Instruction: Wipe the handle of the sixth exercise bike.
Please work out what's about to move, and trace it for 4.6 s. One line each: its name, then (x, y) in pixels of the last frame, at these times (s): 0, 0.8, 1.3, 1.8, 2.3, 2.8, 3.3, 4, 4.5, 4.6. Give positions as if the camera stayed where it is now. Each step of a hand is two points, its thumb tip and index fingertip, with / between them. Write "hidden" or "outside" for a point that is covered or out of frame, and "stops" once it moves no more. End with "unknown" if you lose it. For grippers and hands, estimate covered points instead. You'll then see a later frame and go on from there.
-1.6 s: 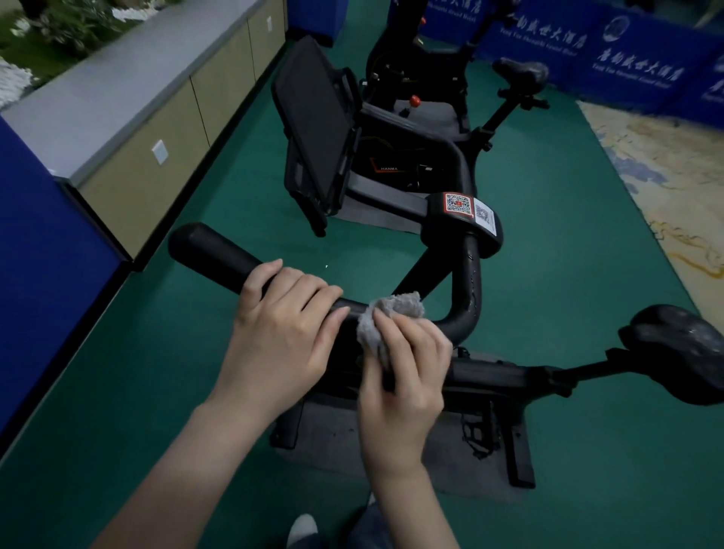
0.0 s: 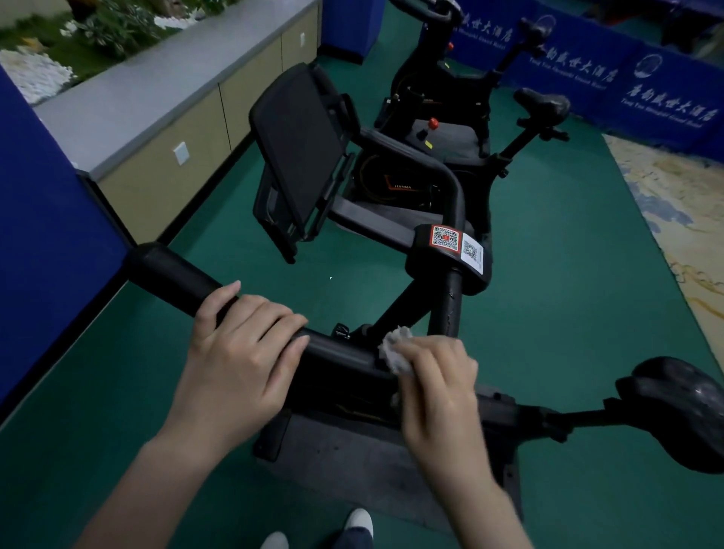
grey cleaning cloth: (395, 349) hidden hidden (450, 366) (463, 308) (431, 321) (432, 278) (416, 309) (402, 336) (391, 344)
left hand: (297, 330)/(295, 323) (340, 347)/(333, 335) (349, 346)/(340, 335) (380, 350)/(370, 347) (382, 348)/(369, 348) (382, 350)/(373, 350) stops

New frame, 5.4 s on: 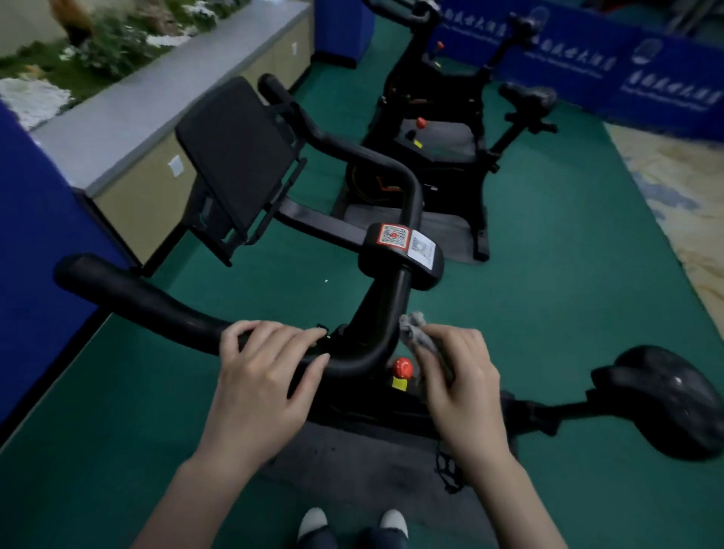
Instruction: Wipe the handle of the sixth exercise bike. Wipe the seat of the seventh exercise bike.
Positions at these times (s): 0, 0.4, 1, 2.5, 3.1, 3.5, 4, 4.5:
grey cleaning cloth: (417, 335) (524, 415) outside outside outside outside outside outside
left hand: (322, 357)/(321, 339) (443, 407)/(437, 383) outside outside/(704, 462) outside outside outside/(713, 471) outside/(714, 461)
right hand: (420, 345)/(416, 337) (519, 423)/(516, 412) outside outside outside outside outside outside

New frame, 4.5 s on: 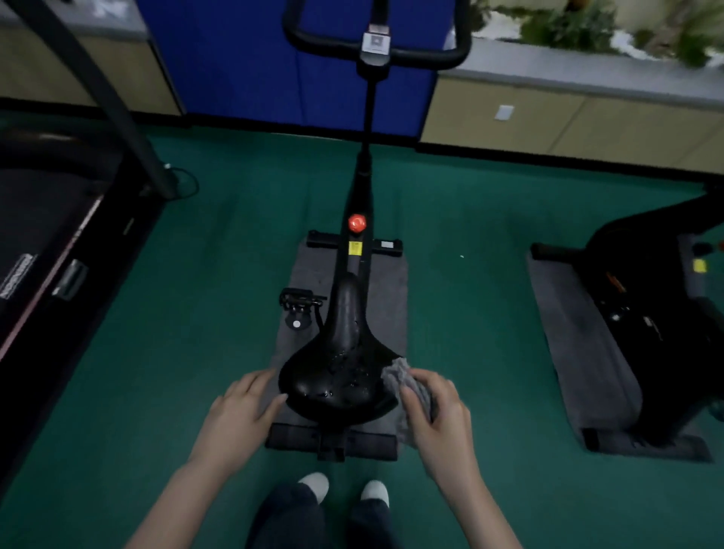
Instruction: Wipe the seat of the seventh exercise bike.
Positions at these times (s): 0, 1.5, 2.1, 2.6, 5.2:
grey cleaning cloth: (406, 387) (330, 273) (368, 314) (367, 321) (392, 396)
left hand: (284, 392)/(274, 364) (330, 331)/(330, 315) (328, 327)/(330, 313) (329, 329)/(329, 315) (314, 424)/(300, 348)
right hand: (403, 390)/(400, 379) (329, 269)/(324, 267) (365, 308)/(365, 309) (366, 326)/(361, 308) (391, 407)/(407, 392)

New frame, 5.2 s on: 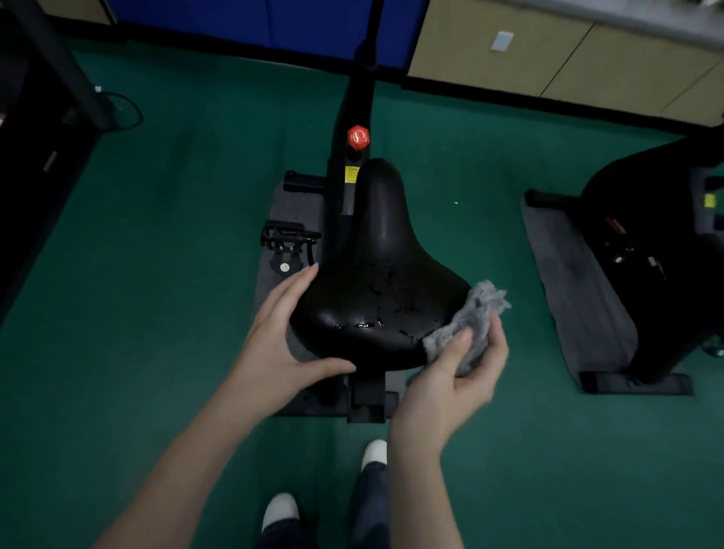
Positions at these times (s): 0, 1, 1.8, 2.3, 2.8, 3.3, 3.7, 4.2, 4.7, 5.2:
grey cleaning cloth: (468, 325) (374, 272) (335, 322) (304, 360) (292, 357) (319, 271) (377, 263) (485, 302) (620, 406) outside
left hand: (357, 370)/(322, 262) (365, 370)/(301, 275) (381, 362)/(298, 311) (382, 363)/(338, 342) (379, 364)/(334, 336) (383, 360)/(292, 321) (379, 362)/(287, 299) (354, 366)/(299, 295) (465, 420)/(417, 337) outside
right hand: (468, 340)/(491, 317) (399, 301)/(377, 268) (355, 337)/(329, 337) (323, 354)/(306, 374) (300, 359)/(289, 369) (314, 269)/(301, 266) (399, 283)/(378, 269) (493, 312)/(483, 288) (629, 409)/(615, 372) outside

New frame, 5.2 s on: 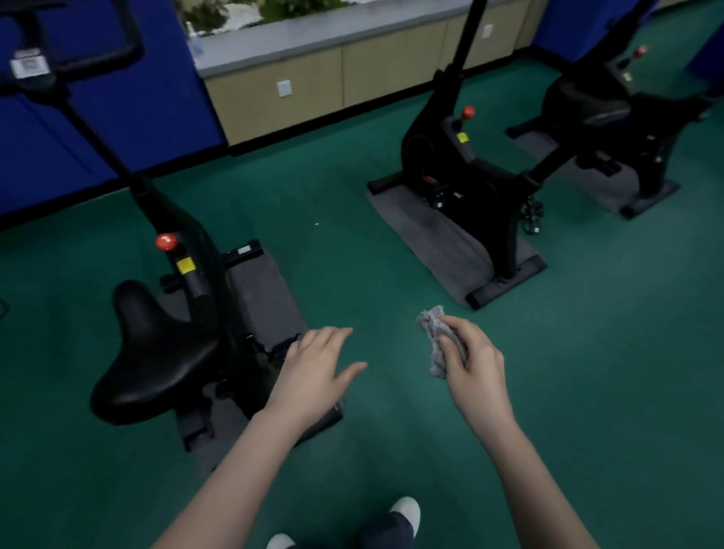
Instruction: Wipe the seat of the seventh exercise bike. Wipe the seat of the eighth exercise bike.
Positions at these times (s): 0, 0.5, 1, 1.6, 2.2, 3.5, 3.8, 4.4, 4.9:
grey cleaning cloth: (438, 337) (658, 325) (718, 238) outside outside (637, 75) (579, 80) (540, 91) (567, 90)
left hand: (366, 356)/(351, 319) (556, 313)/(537, 281) (603, 244)/(583, 228) (670, 178)/(642, 170) (711, 140)/(679, 136) (606, 97)/(580, 101) (572, 106)/(560, 110) (563, 113)/(566, 107) (576, 99)/(566, 100)
right hand: (444, 338)/(433, 320) (667, 327)/(659, 306) (722, 238)/(714, 225) outside outside (638, 76)/(630, 71) (586, 82)/(576, 80) (544, 86)/(536, 94) (566, 90)/(562, 90)

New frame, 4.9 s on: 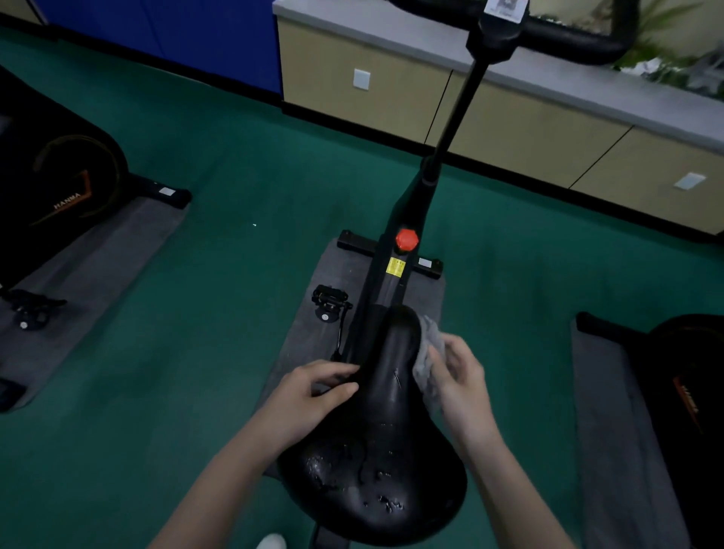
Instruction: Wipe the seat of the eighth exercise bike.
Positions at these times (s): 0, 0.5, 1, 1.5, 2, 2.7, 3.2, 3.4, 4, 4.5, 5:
grey cleaning cloth: (428, 353) (391, 383) (433, 385) (464, 452) (444, 480) (407, 481) (354, 476) (336, 430) (324, 455) (266, 465) (269, 480)
left hand: (363, 388)/(368, 368) (355, 390)/(363, 372) (346, 394)/(357, 384) (329, 522)/(309, 399) (334, 548)/(310, 401) (333, 548)/(309, 405) (332, 546)/(303, 403) (334, 542)/(298, 405) (339, 535)/(279, 447) (344, 532)/(289, 465) (361, 519)/(320, 478)
right hand: (427, 349)/(419, 342) (399, 409)/(378, 381) (430, 384)/(417, 361) (458, 448)/(440, 426) (452, 506)/(444, 463) (392, 525)/(387, 477) (349, 523)/(333, 474) (353, 460)/(335, 425) (347, 478)/(319, 459) (275, 462)/(257, 465) (264, 483)/(259, 484)

